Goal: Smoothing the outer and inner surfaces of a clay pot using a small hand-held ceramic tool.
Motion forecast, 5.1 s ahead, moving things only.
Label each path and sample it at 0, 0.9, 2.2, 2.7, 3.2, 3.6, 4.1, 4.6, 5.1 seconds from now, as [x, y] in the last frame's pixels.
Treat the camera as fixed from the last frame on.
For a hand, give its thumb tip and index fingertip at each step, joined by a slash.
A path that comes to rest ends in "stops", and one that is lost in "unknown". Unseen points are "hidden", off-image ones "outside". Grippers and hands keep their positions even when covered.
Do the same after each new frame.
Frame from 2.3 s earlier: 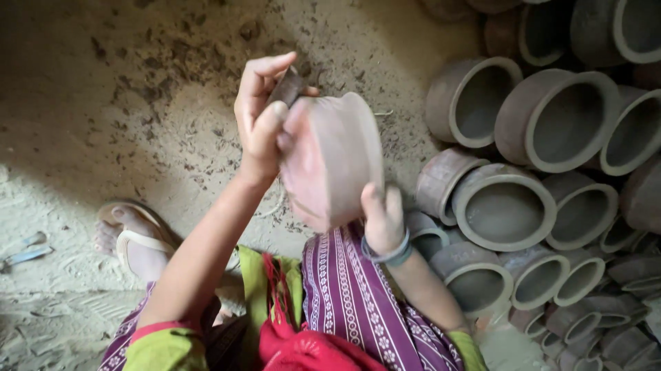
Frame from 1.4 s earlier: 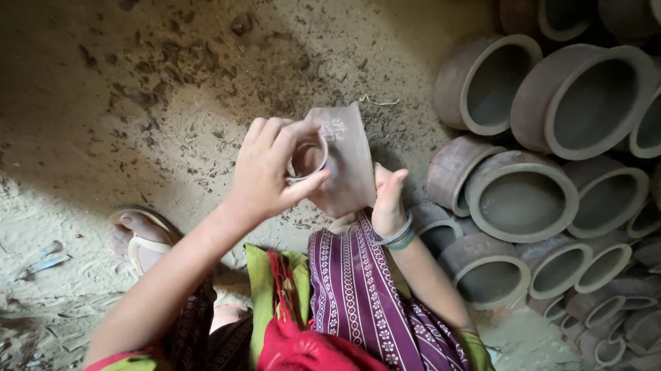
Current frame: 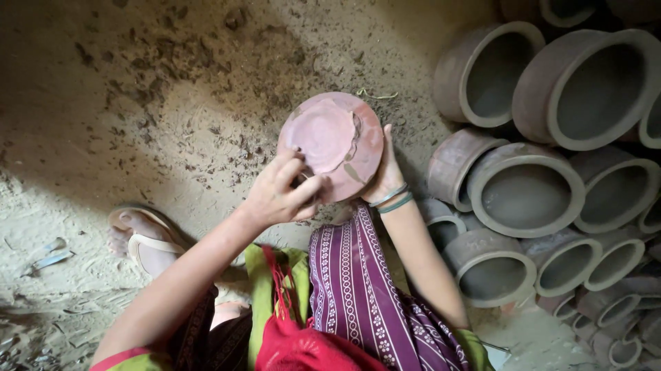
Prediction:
pinkish clay pot with grey streak: [330, 146] [332, 164] [336, 143] [316, 164] [309, 125] [313, 129] [305, 125] [298, 125] [298, 124]
small ring-shaped scraping tool: [302, 175] hidden [286, 122] [268, 149] [249, 119] [262, 152] [277, 179] [280, 174] [273, 157]
left hand: [316, 197]/[323, 173] [339, 89]/[342, 63] [287, 133]/[285, 92] [273, 151]/[276, 124] [255, 125]/[249, 98] [275, 156]/[240, 147] [300, 179]/[262, 167] [304, 173]/[264, 158] [297, 154]/[257, 137]
right hand: [392, 124]/[346, 119] [377, 144]/[352, 135] [362, 165]/[338, 150] [366, 161]/[337, 147] [362, 125]/[357, 115] [330, 110]/[341, 82] [332, 106]/[339, 79] [329, 108]/[332, 80] [327, 109]/[329, 81]

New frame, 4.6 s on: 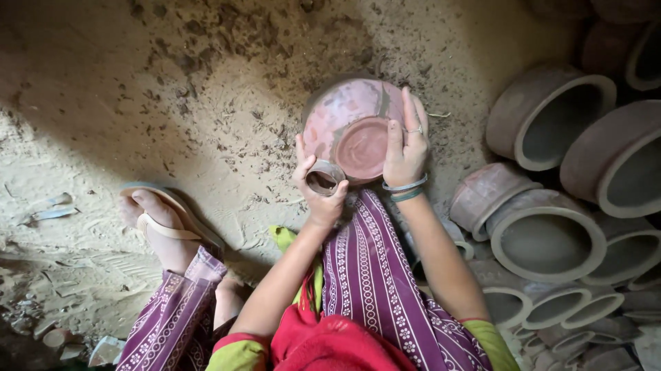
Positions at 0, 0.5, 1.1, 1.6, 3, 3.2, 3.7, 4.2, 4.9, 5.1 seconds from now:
pinkish clay pot with grey streak: [357, 131] [358, 131] [367, 134] [368, 142] [358, 133] [355, 134] [345, 157] [326, 146] [327, 116] [330, 116]
small ring-shaped scraping tool: [324, 177] [324, 160] [341, 115] [394, 113] [329, 116] [338, 114] [381, 114] [294, 114] [268, 119] [270, 115]
left hand: [350, 183]/[312, 157] [349, 162]/[312, 135] [357, 133]/[349, 90] [402, 133]/[401, 84] [341, 140]/[340, 96] [350, 137]/[344, 94] [390, 147]/[373, 101] [315, 115]/[301, 90] [289, 131]/[267, 89] [295, 128]/[275, 85]
right hand: [395, 122]/[407, 92] [393, 122]/[404, 93] [407, 122]/[408, 92] [423, 148]/[425, 100] [401, 129]/[392, 93] [397, 129]/[391, 93] [395, 150]/[405, 103] [375, 128]/[376, 111] [383, 115]/[393, 94] [383, 115]/[392, 93]

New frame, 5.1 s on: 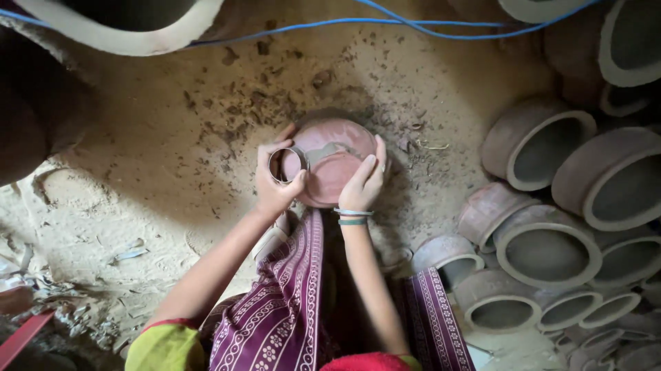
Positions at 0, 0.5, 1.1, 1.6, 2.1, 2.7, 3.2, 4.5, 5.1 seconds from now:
pinkish clay pot with grey streak: [333, 161] [335, 171] [332, 165] [349, 144] [334, 173] [338, 161] [319, 163] [336, 171] [336, 171]
small ring-shaped scraping tool: [287, 165] [319, 135] [291, 171] [314, 150] [372, 152] [318, 141] [368, 164] [258, 150] [280, 166]
left hand: [306, 173]/[290, 143] [330, 147]/[320, 116] [308, 179]/[291, 149] [325, 166]/[320, 126] [375, 170]/[375, 134] [329, 159]/[326, 124] [365, 186]/[372, 145] [268, 157]/[263, 133] [296, 177]/[280, 147]
right hand: [374, 156]/[380, 138] [371, 153]/[378, 136] [373, 143]/[366, 127] [369, 140]/[364, 122] [402, 174]/[380, 139] [374, 168]/[372, 153] [368, 174]/[370, 158] [412, 180]/[437, 166] [372, 173]/[384, 157]

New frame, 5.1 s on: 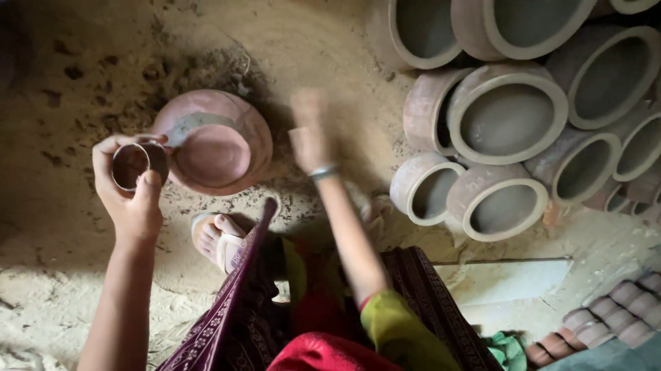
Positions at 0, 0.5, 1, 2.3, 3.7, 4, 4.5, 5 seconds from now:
pinkish clay pot with grey streak: [213, 141] [213, 141] [213, 141] [205, 177] [234, 205] [189, 211] [214, 178] [169, 200]
small ring-shaped scraping tool: [138, 166] [145, 172] [149, 162] [141, 121] [187, 163] [163, 160] [124, 153] [100, 200]
left hand: [155, 170]/[136, 147] [159, 176]/[139, 149] [163, 163]/[135, 144] [122, 128]/[146, 114] [192, 179]/[191, 147] [175, 151]/[191, 130] [128, 177]/[123, 138] [119, 200]/[109, 154]
right hand: [308, 123]/[308, 100] [288, 40]/[302, 8] [285, 113]/[281, 89] [279, 140]/[240, 164] [336, 228]/[306, 205] [239, 271]/[251, 243] [279, 176]/[259, 174] [267, 197]/[266, 198]

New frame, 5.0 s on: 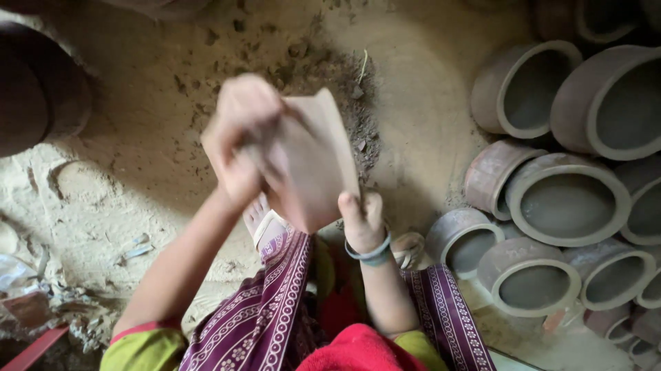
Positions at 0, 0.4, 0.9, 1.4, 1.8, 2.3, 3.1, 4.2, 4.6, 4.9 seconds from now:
pinkish clay pot with grey streak: [305, 160] [314, 163] [323, 153] [305, 158] [404, 104] [434, 60] [446, 64] stops
small ring-shaped scraping tool: [253, 139] [270, 93] [293, 171] [245, 128] [276, 150] [235, 146] [145, 196] hidden hidden hidden
pinkish clay pot: hidden hidden hidden hidden hidden outside [161, 156] [272, 146] [276, 128] [249, 150]
left hand: [265, 145]/[279, 107] [270, 100]/[273, 79] [292, 178]/[311, 138] [234, 133]/[254, 80] [283, 167]/[293, 124] [240, 164]/[229, 118] [104, 188]/[124, 175] [244, 120]/[255, 93] [329, 181]/[327, 174] [211, 103]/[216, 85]
right hand: [348, 192]/[337, 194] [375, 181]/[343, 175] [354, 186]/[353, 206] [318, 210]/[307, 182] [360, 142]/[383, 148] [398, 117]/[409, 107] [347, 158]/[358, 117] [244, 177]/[253, 175] [252, 178]/[267, 169] [290, 170]/[284, 161]

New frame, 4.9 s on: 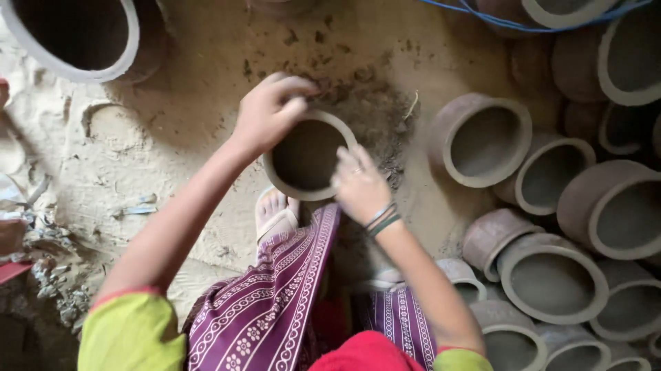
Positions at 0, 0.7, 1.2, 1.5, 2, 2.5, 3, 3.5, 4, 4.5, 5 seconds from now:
small ring-shaped scraping tool: hidden hidden hidden hidden [339, 125] [381, 144] [387, 138] [329, 154] [334, 149] [335, 145] [336, 140]
pinkish clay pot: [310, 154] [308, 152] [316, 152] [317, 147] [337, 137] [350, 117] [349, 116] [352, 123] [355, 118] [339, 142] [346, 140]
left hand: [303, 103]/[311, 90] [350, 163]/[352, 151] [316, 113]/[324, 102] [328, 118]/[338, 105] [344, 129]/[361, 105] [388, 159]/[402, 120] [393, 153]/[413, 115] [343, 166]/[352, 122] [334, 165]/[345, 127] [299, 104]/[323, 107] [342, 146]/[340, 100]
right hand: [335, 184]/[333, 174] [275, 184]/[284, 181] [322, 197]/[325, 181] [290, 181]/[300, 182] [359, 140]/[356, 139] [405, 126]/[372, 139] [391, 124]/[368, 136] [396, 112]/[384, 138] [386, 111]/[388, 135] [369, 178]/[374, 184] [364, 148]/[361, 172]

